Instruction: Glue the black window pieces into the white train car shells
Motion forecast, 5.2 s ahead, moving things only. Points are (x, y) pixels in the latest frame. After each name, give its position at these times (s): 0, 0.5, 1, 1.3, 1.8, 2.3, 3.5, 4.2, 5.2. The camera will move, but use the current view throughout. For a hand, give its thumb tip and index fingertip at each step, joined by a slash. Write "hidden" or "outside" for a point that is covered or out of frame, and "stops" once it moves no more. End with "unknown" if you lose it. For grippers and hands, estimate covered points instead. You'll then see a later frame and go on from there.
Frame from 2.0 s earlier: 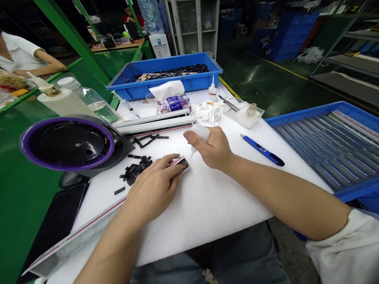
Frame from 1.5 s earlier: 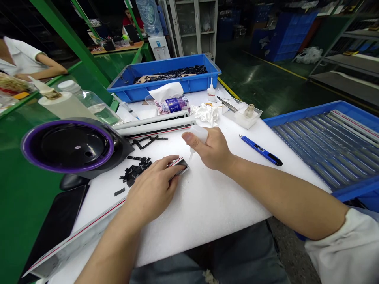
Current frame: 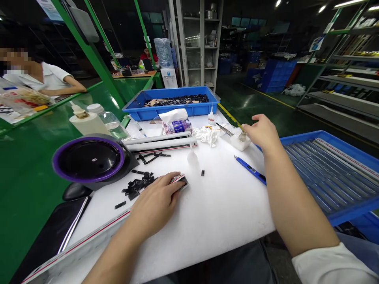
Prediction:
white train car shell with red stripe: (113, 227) (107, 231) (106, 233) (106, 233) (108, 230) (107, 232) (110, 225) (158, 200) (171, 197)
thin needle applicator: (246, 129) (246, 121) (187, 173) (184, 173) (246, 120) (246, 128) hidden hidden hidden
small black window piece: (203, 173) (203, 173) (203, 173) (203, 173) (203, 173) (203, 173) (201, 173) (227, 127) hidden
left hand: (179, 190)/(185, 185) (178, 190)/(185, 186) (177, 191)/(187, 185) (176, 190)/(187, 184) (177, 190)/(184, 185) (177, 189)/(184, 184) (177, 185)/(184, 180) (204, 181)/(206, 175) (116, 232)/(116, 208)
right hand: (242, 124)/(249, 120) (249, 111)/(250, 117) (186, 167)/(192, 173) (182, 172)/(187, 177) (249, 111)/(254, 123) (247, 119)/(247, 122) (206, 173)/(203, 174) (228, 125)/(226, 127) (116, 229)/(114, 236)

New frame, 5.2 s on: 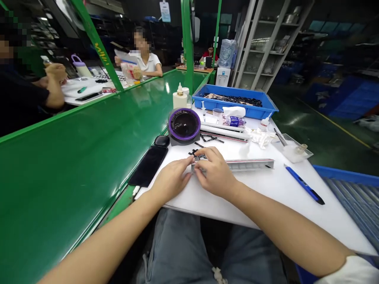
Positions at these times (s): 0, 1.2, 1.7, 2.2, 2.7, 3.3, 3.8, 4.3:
white train car shell with red stripe: (233, 165) (222, 164) (222, 166) (234, 165) stops
translucent white glue squeeze bottle: (245, 149) (247, 144) (240, 139) (224, 158) (219, 159) stops
left hand: (190, 172)/(194, 157) (196, 171)/(194, 171) (204, 172)/(196, 172) stops
right hand: (198, 168)/(194, 171) (245, 147)/(246, 145) (239, 140)/(238, 140) (214, 154)/(215, 163) (208, 155)/(208, 162) stops

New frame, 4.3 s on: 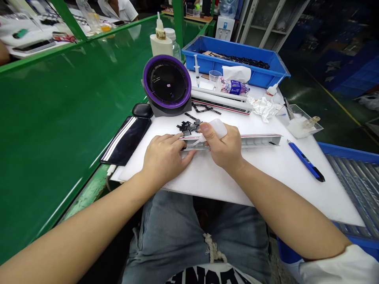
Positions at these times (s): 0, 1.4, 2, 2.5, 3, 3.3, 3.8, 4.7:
white train car shell with red stripe: (233, 141) (222, 142) (221, 140) (223, 142) (227, 143) (223, 144) stops
translucent white glue squeeze bottle: (214, 130) (273, 115) (266, 116) stops
thin needle applicator: hidden hidden (316, 111) (320, 117) (190, 146) (216, 142) (272, 127) (322, 114)
right hand: (200, 124)/(201, 137) (262, 122)/(266, 117) (324, 105)/(330, 107) (377, 106)/(349, 118) (198, 139)/(197, 141) (227, 137)/(224, 138) unknown

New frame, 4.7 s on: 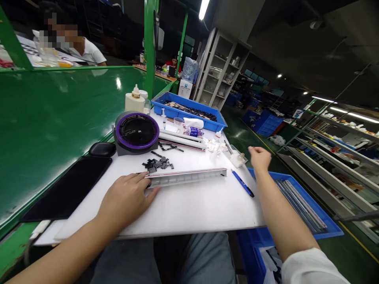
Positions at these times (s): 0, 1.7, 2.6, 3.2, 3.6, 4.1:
white train car shell with red stripe: (187, 177) (189, 176) (187, 176) (187, 175) (174, 175) (171, 176)
left hand: (159, 185)/(151, 182) (159, 186)/(151, 183) (154, 186)/(151, 185) (151, 183)/(147, 184) (128, 183)/(123, 180) (202, 183)/(206, 177)
right hand: (253, 147)/(255, 151) (258, 143)/(259, 149) (211, 177)/(210, 166) (211, 178)/(211, 166) (213, 181)/(208, 167) (217, 180)/(208, 167)

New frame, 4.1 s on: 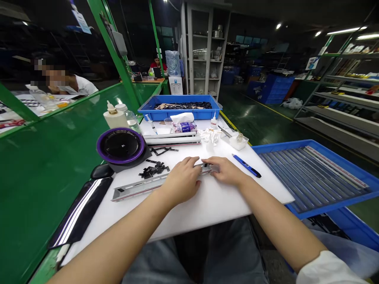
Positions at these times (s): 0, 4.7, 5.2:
white train car shell with red stripe: hidden (267, 142) (246, 77)
right hand: (213, 173)/(200, 162) (274, 134)/(274, 136) (246, 140)/(245, 135)

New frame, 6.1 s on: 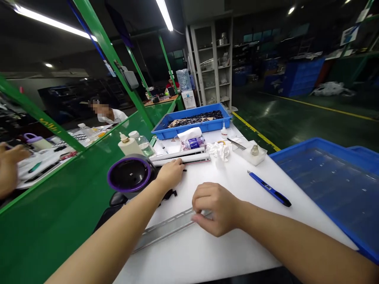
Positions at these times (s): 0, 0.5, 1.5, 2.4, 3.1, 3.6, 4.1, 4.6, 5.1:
white train car shell with red stripe: (175, 223) (186, 217) (186, 217) (186, 217) (186, 217) (140, 233) (138, 243) (134, 246) (136, 240)
small black window piece: hidden (202, 173) (205, 177) (212, 185) stops
small black window piece: hidden hidden (200, 192) (209, 173) (206, 175) (197, 198) (193, 197) (191, 197) (194, 193)
left hand: (181, 169)/(184, 170) (200, 176)/(197, 160) (202, 194)/(201, 180) (206, 178)/(200, 171) (171, 190)/(172, 195) (160, 231)/(168, 211) (161, 234)/(164, 218) (182, 211)/(188, 199) (185, 204)/(194, 197)
right hand: (195, 217)/(203, 218) (203, 167)/(203, 169) (203, 173)/(206, 177) (210, 169)/(216, 173) (207, 173)/(207, 176) (203, 198)/(201, 205) (199, 204)/(199, 207) (199, 206)/(194, 205) (218, 162)/(221, 145)

